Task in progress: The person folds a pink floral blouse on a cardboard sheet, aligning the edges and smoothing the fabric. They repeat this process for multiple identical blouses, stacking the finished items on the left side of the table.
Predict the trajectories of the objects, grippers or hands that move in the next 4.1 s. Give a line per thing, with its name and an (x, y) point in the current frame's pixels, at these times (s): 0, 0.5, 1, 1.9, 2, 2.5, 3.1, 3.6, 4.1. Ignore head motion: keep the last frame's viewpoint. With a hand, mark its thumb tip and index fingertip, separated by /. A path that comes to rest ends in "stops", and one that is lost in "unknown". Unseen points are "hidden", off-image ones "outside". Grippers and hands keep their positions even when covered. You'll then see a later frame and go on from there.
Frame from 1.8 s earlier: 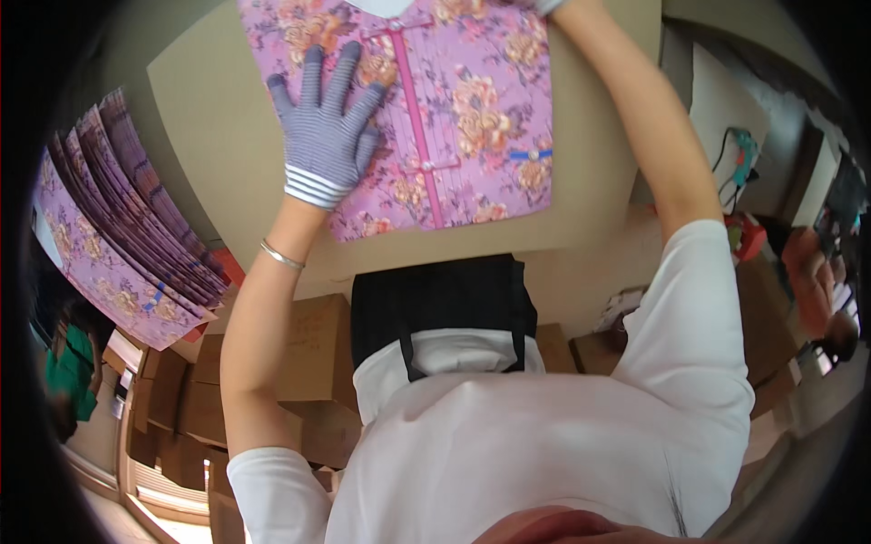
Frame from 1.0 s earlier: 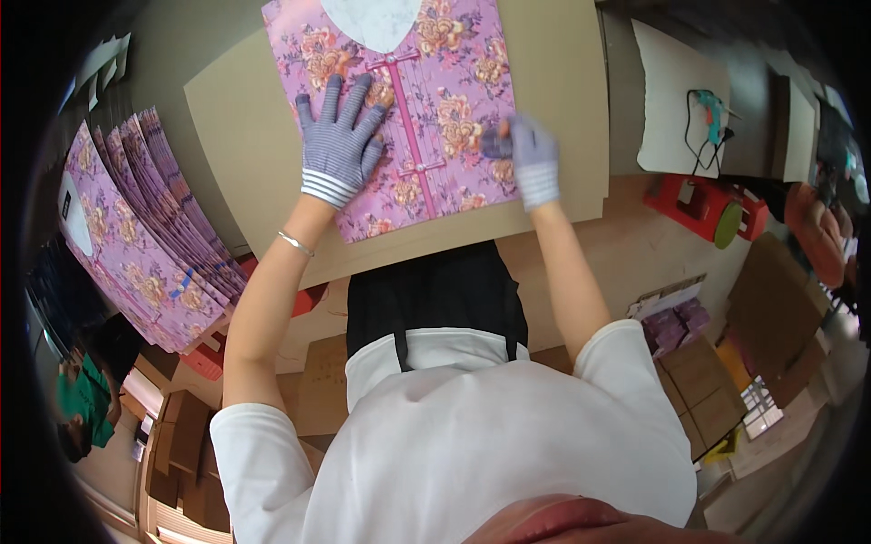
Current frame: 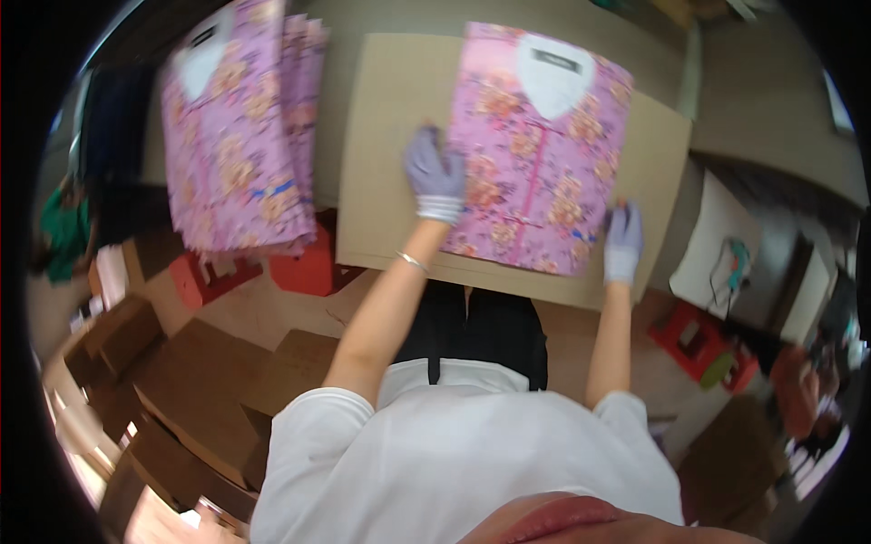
pink floral paper blouse: (535, 154) (249, 125) (226, 140) (234, 127) stops
pink floral paper blouse: (395, 150) (395, 150) (395, 150) (536, 174) (547, 175) (551, 185) (535, 177) (532, 183) (538, 184)
left hand: (464, 154)/(443, 128) (162, 167)/(158, 154) (305, 141)/(281, 110) (420, 193)/(421, 153) (409, 182)/(388, 144) (406, 170)/(395, 136) (414, 156)/(427, 126) (476, 178)/(472, 140) (446, 94)/(429, 61)
right hand: (618, 208)/(623, 203) (362, 210)/(359, 163) (666, 234)/(684, 229) (680, 247)/(694, 241) (704, 272)/(716, 264) (677, 257)/(698, 229) (673, 236)/(664, 208) (633, 209)/(630, 185) (709, 206)/(725, 181)

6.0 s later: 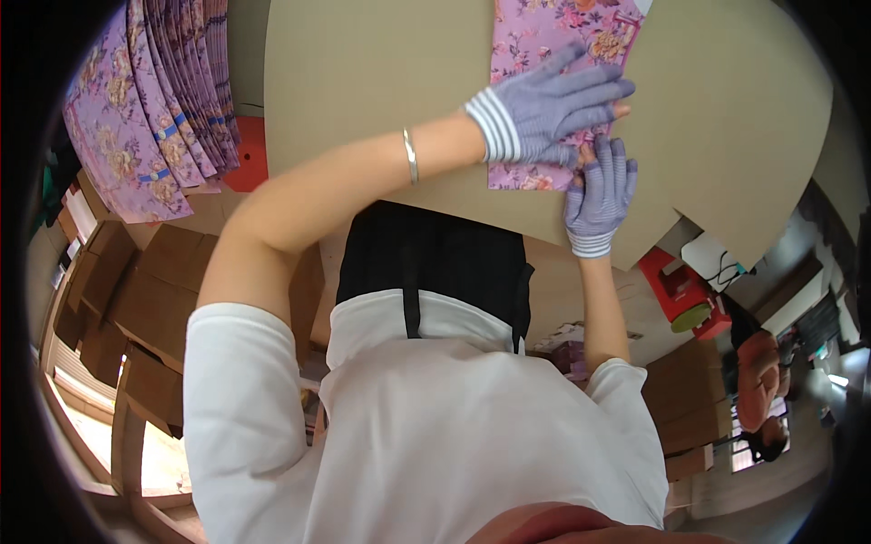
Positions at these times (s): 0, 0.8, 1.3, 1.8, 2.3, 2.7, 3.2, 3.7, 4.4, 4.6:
pink floral paper blouse: (612, 41) (613, 61) (543, 56) (569, 70) (566, 74) (570, 69) (579, 55) (578, 12) (596, 17) (578, 38)
left hand: (581, 164)/(626, 111) (427, 19)/outside (321, 8)/outside (490, 87)/(484, 30) (495, 109)/(500, 49) (496, 119)/(499, 62) (501, 110)/(519, 76) (527, 35)/outside unknown
right hand: (578, 173)/(586, 143) (564, 168)/(541, 102) (513, 126)/(509, 92) (572, 124)/(565, 105) (548, 126)/(566, 109) (548, 127)/(567, 115) (544, 134)/(570, 118) (525, 167)/(561, 135) (531, 156)/(566, 128) (552, 159)/(549, 98)

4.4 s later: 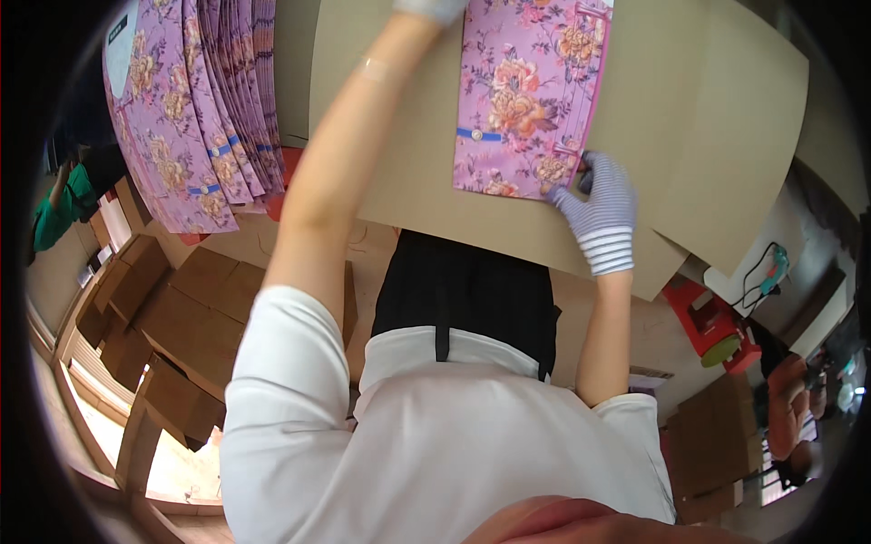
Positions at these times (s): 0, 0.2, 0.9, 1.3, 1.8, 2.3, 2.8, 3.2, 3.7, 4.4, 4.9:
pink floral paper blouse: (596, 54) (578, 77) (521, 81) (546, 70) (551, 83) (547, 103) (543, 96) (546, 77) (549, 56) (552, 53) (550, 72)
left hand: outside (409, 147)/(438, 95) (326, 159)/(332, 136) (501, 186)/(495, 156) (513, 239)/(516, 189) (474, 243)/(482, 203) (459, 238)/(468, 205) (412, 119)/(449, 120) outside outside (504, 93)/(514, 63)
right hand: (551, 192)/(582, 164) (562, 190)/(560, 135) (538, 183)/(534, 152) (527, 173)/(529, 154) (526, 157)/(543, 146) (529, 159)/(549, 137) (519, 168)/(565, 122) unknown

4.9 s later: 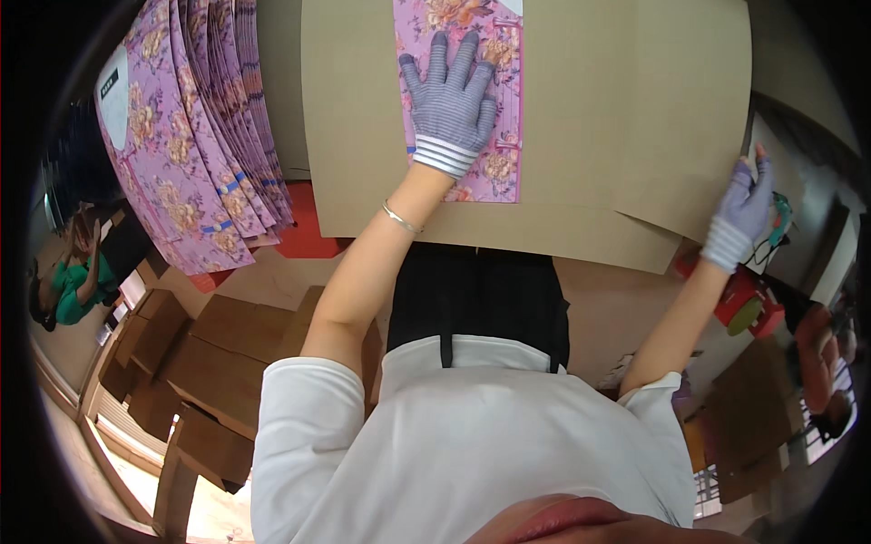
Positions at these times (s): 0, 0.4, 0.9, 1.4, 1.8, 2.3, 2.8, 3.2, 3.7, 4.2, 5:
pink floral paper blouse: (521, 68) (530, 73) (530, 84) (531, 80) (531, 81) (533, 77) (531, 80) (527, 80) (527, 80) (527, 80) (526, 151)
left hand: (483, 96)/(487, 67) (492, 104)/(499, 77) (481, 108)/(498, 80) (492, 115)/(506, 80) (495, 117)/(508, 85) (495, 114)/(509, 83) (502, 118)/(512, 83) (503, 115)/(517, 86) (497, 122)/(509, 102) (492, 110)/(510, 85) (486, 190)/(505, 163)
right hand: (742, 157)/(753, 146) (710, 114)/(692, 97) (544, 79)/(577, 50) (541, 79)/(570, 49) (534, 67)/(570, 39) (546, 32)/(582, 1) (540, 28)/outside (530, 86)/(544, 44) outside (524, 248)/(528, 209) (669, 29)/(654, 28)

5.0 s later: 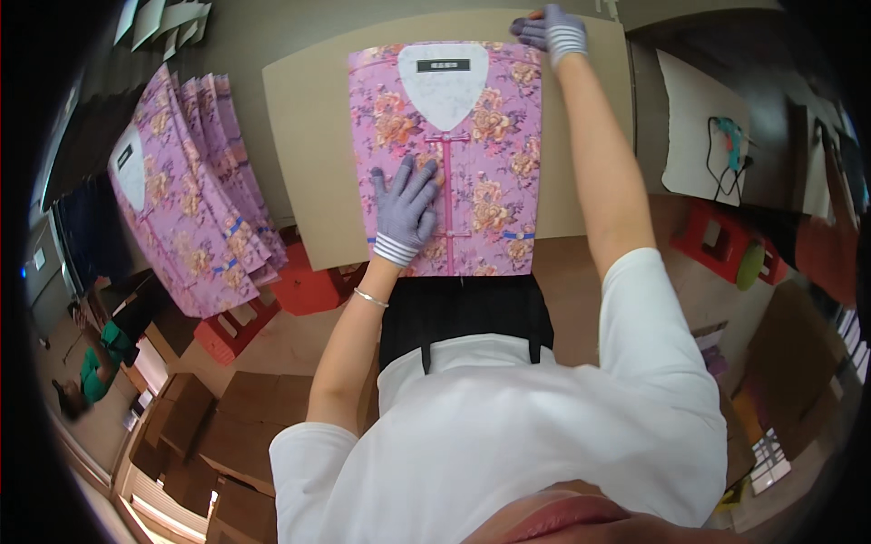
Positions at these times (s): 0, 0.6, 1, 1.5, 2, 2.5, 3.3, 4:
pink floral paper blouse: (446, 163) (298, 201) (173, 212) (167, 235) stops
pink floral paper blouse: (320, 156) (320, 156) (320, 156) (437, 129) (448, 120) (439, 131) (434, 138) (427, 134)
left hand: (430, 208)/(437, 180) (249, 256)/(226, 248) (148, 264)/(139, 269) (424, 214)/(406, 182) (266, 189)/(260, 181) (434, 159)/(419, 127) (329, 178)/(319, 153) (290, 137)/(268, 117)
right hand: (534, 12)/(524, 17) (436, 174)/(425, 149) (458, 149)/(458, 127) (603, 124)/(624, 109) (684, 155)/(697, 131) (449, 144)/(449, 120) (568, 115)/(564, 90) (567, 110)/(568, 87)

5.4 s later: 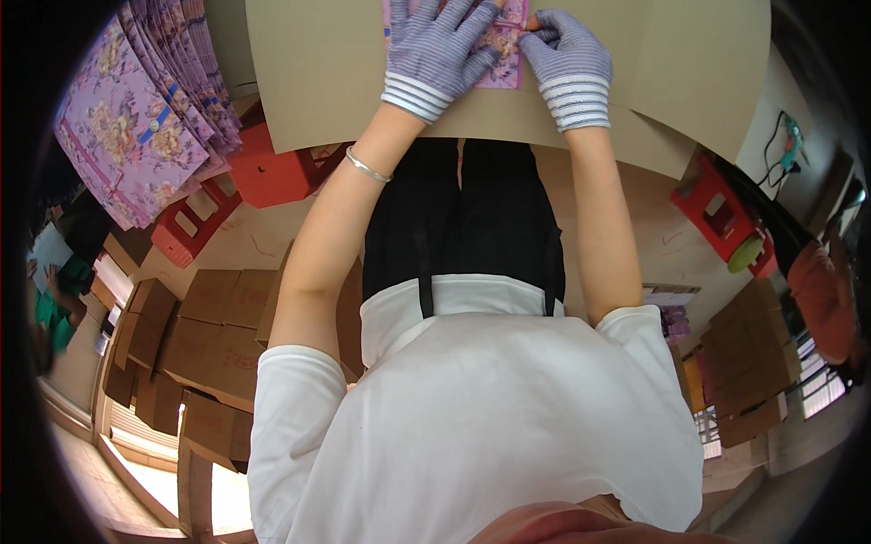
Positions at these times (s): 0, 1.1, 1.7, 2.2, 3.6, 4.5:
pink floral paper blouse: (520, 7) outside outside outside outside outside
left hand: (492, 55)/(492, 1) (478, 27)/outside outside outside outside outside
right hand: (530, 37)/(538, 30) (510, 92)/(530, 59) (510, 91)/(528, 62) (522, 81)/(532, 53) outside outside

